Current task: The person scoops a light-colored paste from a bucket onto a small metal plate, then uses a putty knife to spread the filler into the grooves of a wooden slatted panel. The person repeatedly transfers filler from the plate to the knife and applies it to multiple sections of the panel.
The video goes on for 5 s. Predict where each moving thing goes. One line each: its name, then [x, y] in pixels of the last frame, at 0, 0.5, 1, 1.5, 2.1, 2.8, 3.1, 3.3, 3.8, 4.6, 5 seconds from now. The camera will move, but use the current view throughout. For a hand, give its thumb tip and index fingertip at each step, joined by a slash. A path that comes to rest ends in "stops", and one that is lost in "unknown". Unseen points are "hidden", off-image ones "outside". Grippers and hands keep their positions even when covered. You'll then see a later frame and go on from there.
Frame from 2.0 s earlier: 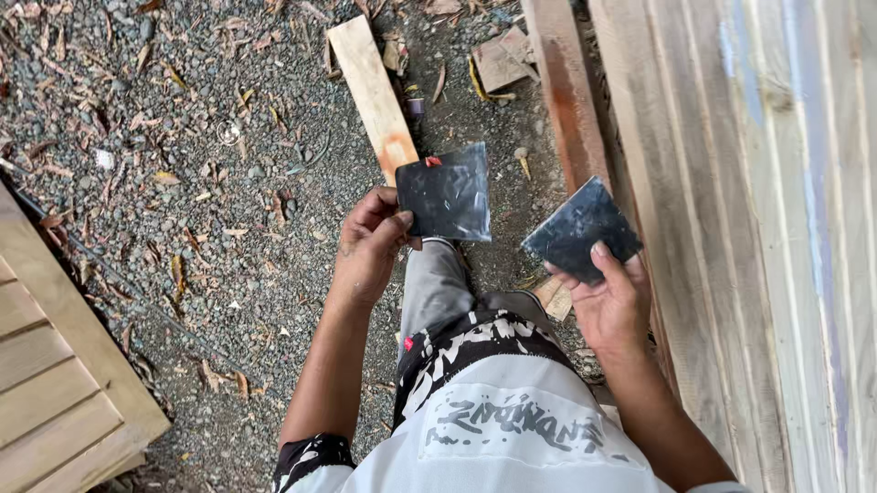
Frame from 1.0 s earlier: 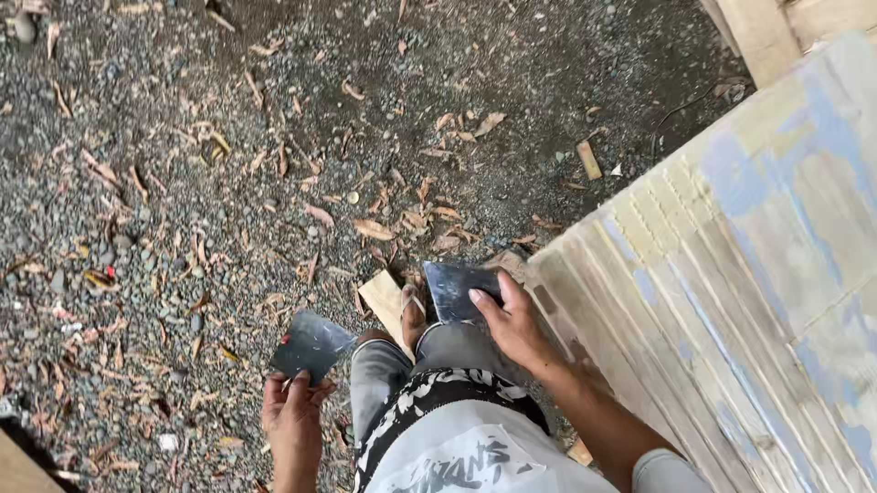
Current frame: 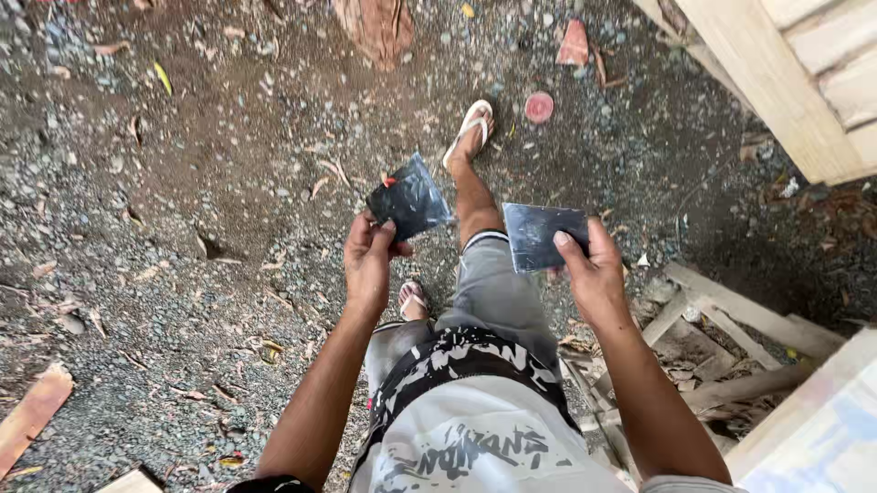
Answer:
dark metal plate with red dab: [410, 200] outside outside outside outside outside outside outside outside outside outside
dark metal putty scraper: [545, 237] outside outside outside outside outside outside outside outside outside outside
left hand: [388, 218]/[390, 208] [385, 4]/outside outside outside outside outside outside outside outside outside outside
right hand: [560, 228]/[560, 218] outside outside outside outside outside outside outside outside outside outside

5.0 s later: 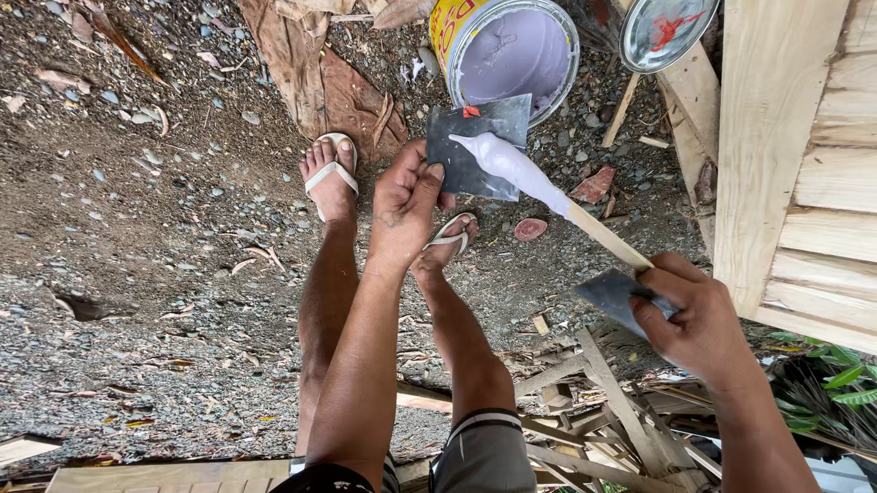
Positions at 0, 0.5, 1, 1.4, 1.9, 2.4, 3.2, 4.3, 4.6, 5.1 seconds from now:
dark metal plate with red dab: [478, 148] [480, 146] [490, 151] [487, 135] [484, 125] [438, 111] outside outside outside outside
dark metal putty scraper: [623, 301] [614, 280] [617, 312] [620, 338] [623, 373] [627, 335] outside outside outside outside
wooden stirring stick: [573, 212] [568, 198] [598, 187] [593, 225] [595, 257] [612, 221] [532, 151] stops
left hand: [440, 169]/[449, 148] [441, 164]/[451, 145] [449, 163]/[461, 146] [447, 159]/[457, 136] [443, 152]/[451, 129] [408, 140]/[409, 116] outside outside outside outside
right hand: [643, 306]/[638, 302] [629, 290]/[632, 280] [672, 270]/[674, 268] [649, 314]/[658, 315] [646, 368]/[656, 371] [657, 318]/[642, 303] outside outside outside outside

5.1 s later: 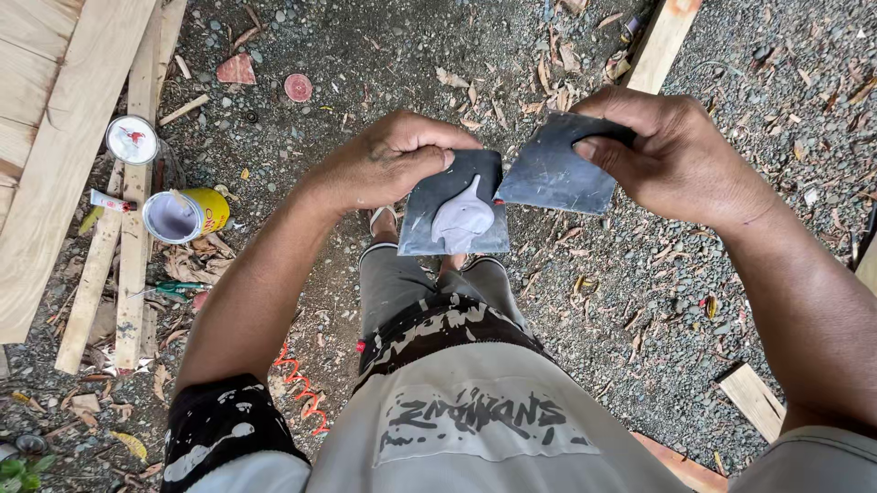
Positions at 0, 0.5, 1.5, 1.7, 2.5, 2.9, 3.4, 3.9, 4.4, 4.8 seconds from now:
dark metal plate with red dab: [454, 204] [461, 177] [451, 161] [433, 172] [261, 154] [147, 140] [100, 126] [106, 123] [100, 130] [86, 121]
dark metal putty scraper: [562, 166] [588, 135] [538, 184] [503, 198] [339, 119] [222, 102] [102, 115] [123, 107] [104, 120] [123, 77]
left hand: [450, 161]/[478, 154] [445, 134]/[475, 123] [402, 143]/[421, 118] [379, 167]/[400, 132] [215, 168]/[219, 119] [107, 156]/[112, 105] [63, 152]/[61, 108] [78, 155]/[65, 104] [69, 157]/[54, 106] [68, 159]/[42, 104]
right hand: [574, 151]/[565, 131] [613, 127]/[606, 106] [596, 204]/[568, 193] [559, 214]/[516, 208] [361, 119]/[344, 105] [231, 88]/[220, 79] [151, 138]/[106, 144] [170, 128]/[117, 138] [121, 114]/[97, 134] [143, 74]/[117, 61]

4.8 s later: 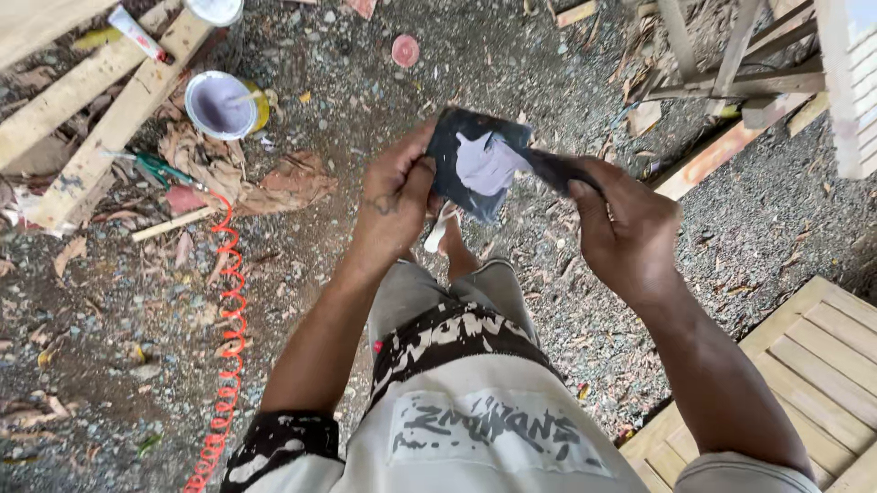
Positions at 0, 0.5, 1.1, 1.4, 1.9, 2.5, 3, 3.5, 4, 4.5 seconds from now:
dark metal plate with red dab: [478, 162] [488, 164] [486, 158] [484, 165] [495, 165] [508, 169] [505, 173] [523, 140] [567, 150] [578, 166]
dark metal putty scraper: [559, 171] [555, 202] [552, 200] [544, 197] [551, 202] [596, 190] [561, 169] [562, 191] [599, 211] [632, 230]
left hand: [425, 169]/[452, 123] [447, 171]/[467, 128] [438, 162]/[463, 121] [439, 168]/[467, 133] [447, 158]/[475, 117] [459, 168]/[493, 126] [479, 149]/[519, 126] [474, 125]/[506, 98] [517, 146]/[537, 125] [529, 154]/[551, 136]
right hand: [582, 186]/[573, 166] [570, 204]/[565, 190] [556, 211]/[531, 208] [553, 220]/[529, 216] [556, 210]/[540, 211] [613, 195]/[614, 178] [583, 163]/[580, 147] [580, 212]/[562, 208] [603, 242]/[585, 222] [629, 256]/[616, 242]

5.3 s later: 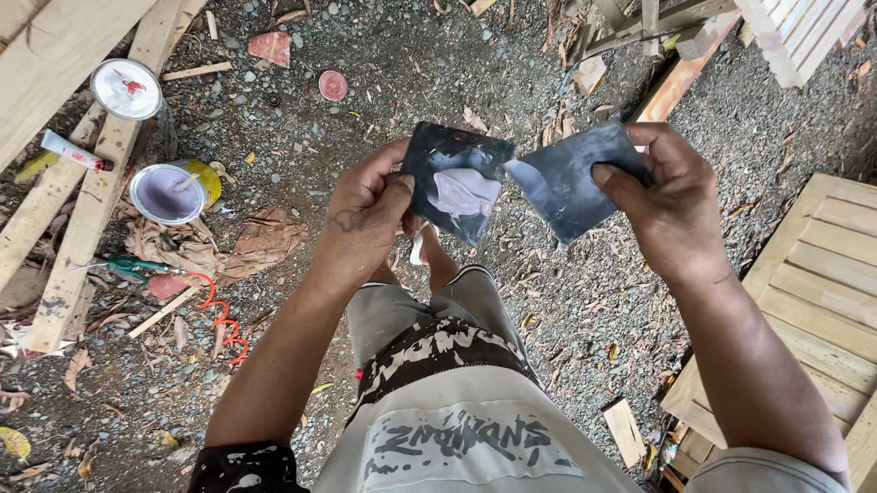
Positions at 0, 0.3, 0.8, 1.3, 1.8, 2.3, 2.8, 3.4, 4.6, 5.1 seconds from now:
dark metal plate with red dab: [456, 181] [458, 180] [467, 169] [490, 185] [637, 204] [744, 219] [796, 170] [866, 124] outside outside
dark metal putty scraper: [575, 179] [562, 191] [510, 195] [547, 210] [686, 244] [791, 259] [825, 212] outside outside outside
left hand: [410, 178]/[433, 141] [409, 180]/[429, 142] [420, 171]/[439, 137] [450, 175]/[471, 143] [612, 198]/[625, 170] [740, 199]/[750, 185] [795, 149]/[798, 138] [865, 102]/[871, 95] outside outside
right hand: [600, 171]/[604, 139] [582, 181]/[587, 153] [551, 212]/[537, 208] [551, 238]/[543, 239] [688, 278]/[698, 271] [797, 267]/[808, 257] [833, 224]/[839, 218] outside outside outside

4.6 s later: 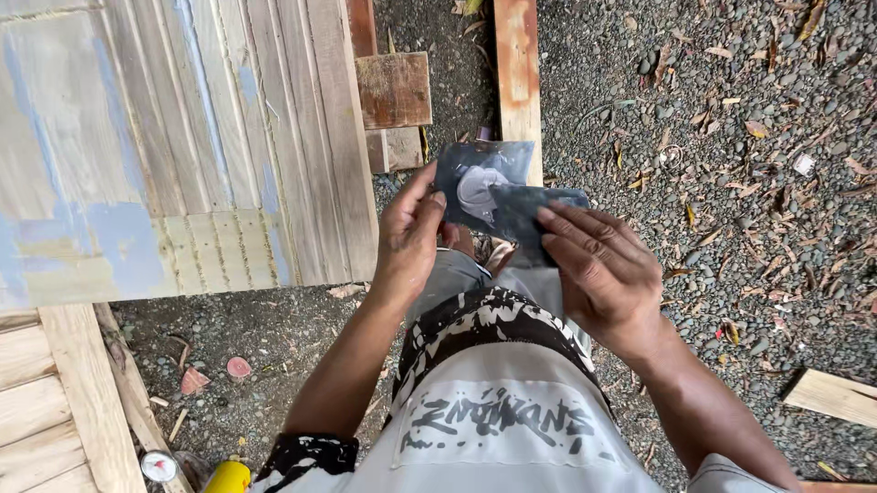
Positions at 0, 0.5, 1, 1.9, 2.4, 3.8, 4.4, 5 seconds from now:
dark metal plate with red dab: [481, 183] [515, 94] [536, 12] [257, 33] [258, 28] [228, 31] [216, 31] [217, 35]
dark metal putty scraper: [534, 222] [587, 90] outside [376, 18] outside outside outside outside
left hand: [441, 199]/[442, 160] [478, 106]/[474, 71] [497, 29]/outside [232, 57]/[218, 30] [230, 45]/[220, 21] [201, 46]/[186, 25] [192, 42]/[175, 17] [193, 49]/[177, 25]
right hand: [559, 248]/[546, 240] [608, 115]/[597, 100] [677, 4]/outside [383, 24]/[379, 20] [332, 19]/outside outside [378, 1]/[381, 3] [367, 1]/[373, 13]

